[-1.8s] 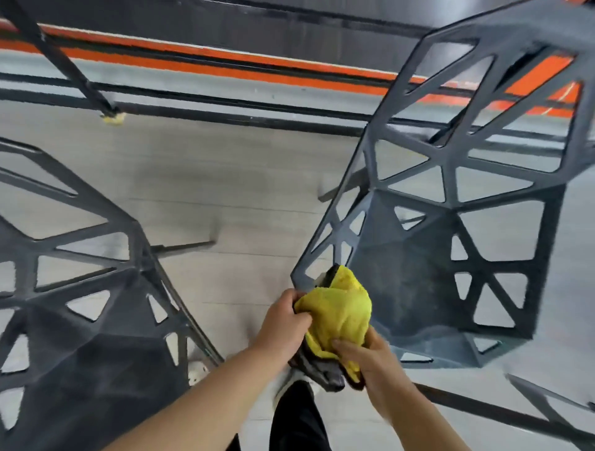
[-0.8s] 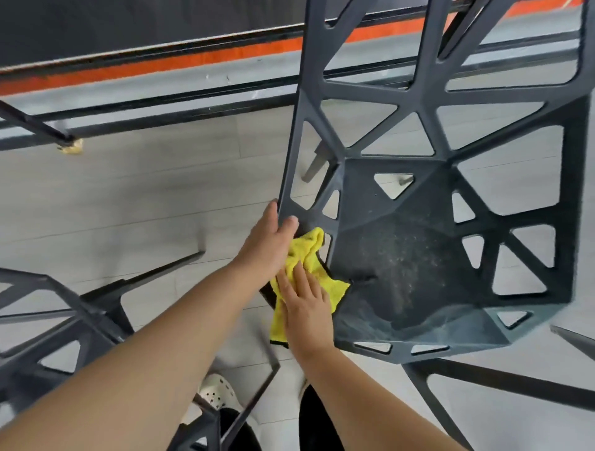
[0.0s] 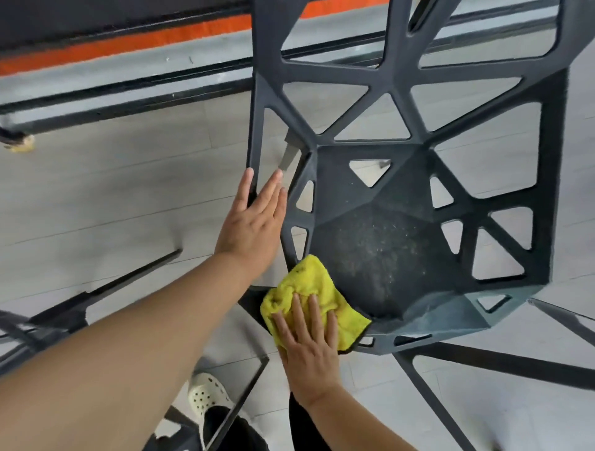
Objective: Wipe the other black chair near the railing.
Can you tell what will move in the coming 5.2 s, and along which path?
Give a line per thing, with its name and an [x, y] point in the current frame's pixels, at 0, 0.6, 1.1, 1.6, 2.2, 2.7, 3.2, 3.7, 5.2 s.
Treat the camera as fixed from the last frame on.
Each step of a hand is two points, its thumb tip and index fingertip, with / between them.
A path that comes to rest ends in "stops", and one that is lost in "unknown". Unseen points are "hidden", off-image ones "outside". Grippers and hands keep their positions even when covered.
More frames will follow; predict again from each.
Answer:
yellow cleaning cloth: [311, 305] [340, 249] [360, 166] [369, 261] [357, 199] [402, 180] [406, 288] [387, 273] [396, 280]
left hand: [277, 219]/[284, 183] [267, 210]/[268, 201] [261, 213]/[266, 202] [282, 231]/[296, 204] [280, 232]/[295, 206] [274, 228]/[284, 205] [272, 227]/[275, 207] [279, 229]/[287, 207] [279, 232]/[296, 209]
right hand: [277, 344]/[276, 307] [306, 267]/[312, 237] [333, 183]/[335, 150] [339, 283]/[341, 251] [324, 217]/[331, 185] [372, 192]/[388, 161] [374, 295]/[387, 266] [347, 289]/[355, 257] [358, 289]/[365, 259]

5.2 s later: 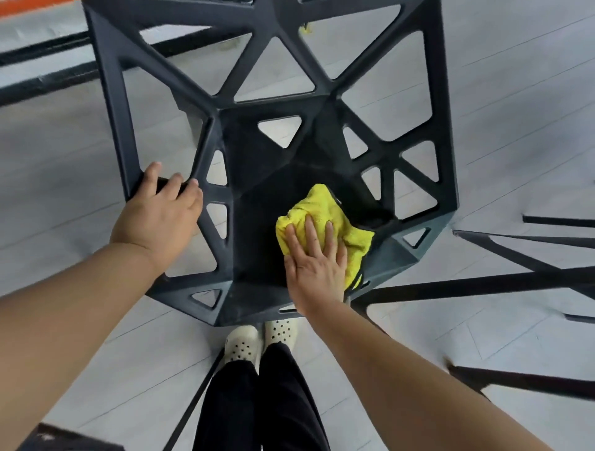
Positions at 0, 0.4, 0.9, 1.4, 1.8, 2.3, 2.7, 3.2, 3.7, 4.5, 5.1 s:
yellow cleaning cloth: [324, 234] [270, 278] [370, 275] [367, 247] [321, 199] [332, 126] [363, 184] [410, 264] [396, 266] [356, 282] [222, 306]
left hand: [183, 209]/[202, 181] [183, 212]/[202, 187] [246, 266]/[250, 225] [247, 260]/[255, 192] [246, 255]/[251, 187] [241, 251]/[248, 186] [236, 249]/[248, 188] [239, 255]/[248, 190] [239, 257]/[247, 190] [245, 263]/[246, 206] [142, 288]/[117, 228]
right hand: [287, 253]/[290, 221] [240, 324]/[234, 280] [349, 311]/[351, 268] [345, 270]/[354, 237] [289, 219]/[285, 188] [308, 139]/[302, 107] [335, 203]/[338, 172] [399, 277]/[416, 242] [372, 266]/[391, 248] [335, 292]/[341, 264] [214, 331]/[212, 287]

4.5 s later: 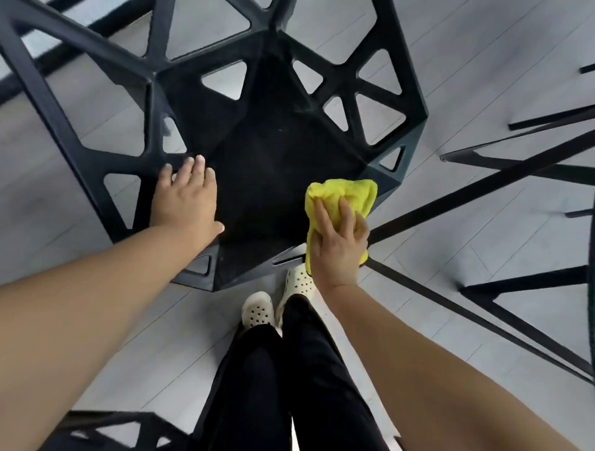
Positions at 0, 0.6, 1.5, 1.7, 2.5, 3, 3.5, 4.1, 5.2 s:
yellow cleaning cloth: [338, 214] [208, 264] [226, 250] [201, 277] [153, 289] [168, 143] [164, 220] [173, 160] [219, 202]
left hand: [224, 222]/[209, 164] [125, 265]/[77, 208] [147, 238]/[73, 200] [147, 236]/[75, 203] [122, 240]/[83, 201] [56, 115]/[80, 118] [38, 118]/[75, 141] [42, 118]/[72, 146] [44, 126]/[68, 149]
right hand: [320, 229]/[321, 200] [208, 290]/[191, 246] [214, 290]/[214, 240] [185, 306]/[191, 253] [149, 319]/[115, 267] [166, 150]/[150, 105] [175, 225]/[135, 195] [170, 183]/[146, 137] [218, 245]/[193, 200]

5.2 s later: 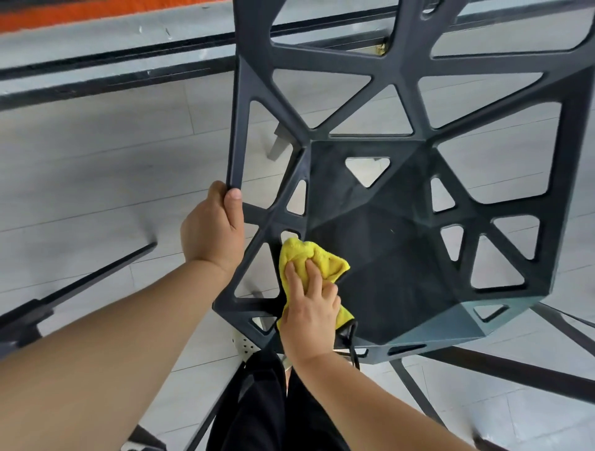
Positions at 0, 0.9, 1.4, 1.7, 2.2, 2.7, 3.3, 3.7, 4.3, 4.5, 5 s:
yellow cleaning cloth: [311, 279] [307, 168] [255, 208] [256, 93] [292, 135] [327, 62] outside outside outside [290, 52] outside
left hand: [228, 187]/[227, 198] [229, 187]/[233, 200] [197, 165]/[222, 171] [134, 66]/[173, 94] outside outside outside outside outside outside outside
right hand: [291, 317]/[290, 268] [293, 186]/[300, 141] [249, 225]/[255, 173] [253, 132]/[244, 58] [290, 158]/[290, 112] [307, 111]/[320, 23] [441, 47]/outside outside [279, 6]/outside [300, 100]/[258, 36] [306, 36]/outside

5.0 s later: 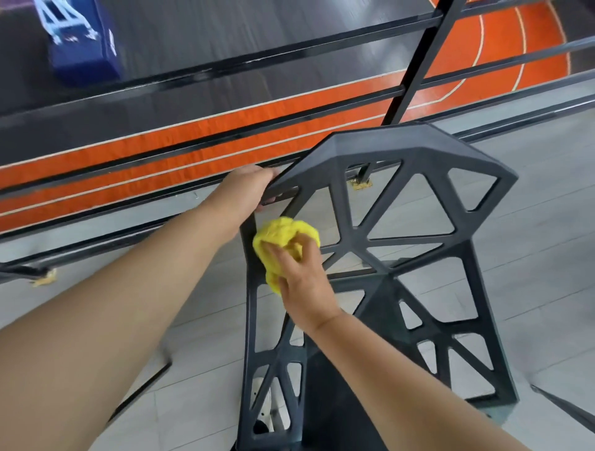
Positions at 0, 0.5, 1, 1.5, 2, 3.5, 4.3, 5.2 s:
yellow cleaning cloth: [284, 248] [381, 148] [413, 186] [385, 240] [451, 155] [444, 251] [362, 264] [371, 266]
left hand: [277, 168]/[287, 178] [342, 96]/[330, 152] [345, 114]/[328, 157] [356, 121]/[332, 134] [353, 126]/[331, 127] [348, 134]/[331, 130] [347, 136]/[333, 124] [328, 281]/[326, 243]
right hand: [283, 271]/[264, 237] [379, 174]/[362, 133] [398, 204]/[406, 167] [379, 257]/[375, 225] [440, 172]/[430, 138] [435, 264]/[435, 232] [365, 275]/[372, 242] [359, 290]/[358, 262]

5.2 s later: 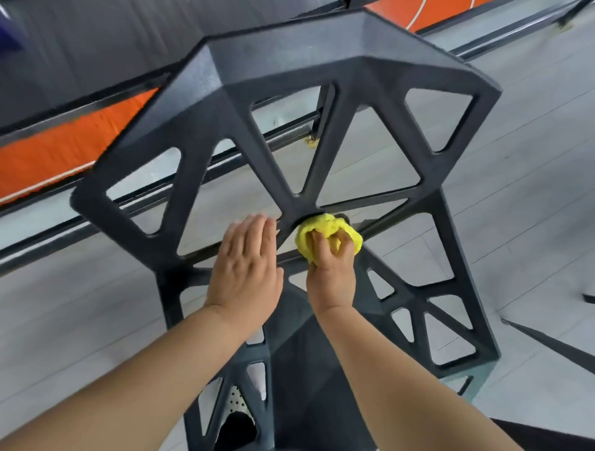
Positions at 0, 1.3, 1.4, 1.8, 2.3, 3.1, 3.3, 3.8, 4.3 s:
yellow cleaning cloth: [328, 238] [331, 341] [362, 302] [450, 219] [489, 320] [439, 338] [422, 331] [296, 355] [296, 307]
left hand: [272, 269]/[262, 221] [271, 259]/[271, 212] [274, 259]/[272, 213] [275, 258]/[274, 212] [275, 252]/[272, 210] unknown
right hand: [317, 269]/[312, 236] [346, 337]/[342, 336] [373, 307]/[358, 285] [430, 253]/[456, 209] [473, 344]/[493, 306] [437, 364]/[439, 325] [429, 360]/[425, 323] [284, 388]/[268, 363] [298, 331]/[273, 298]

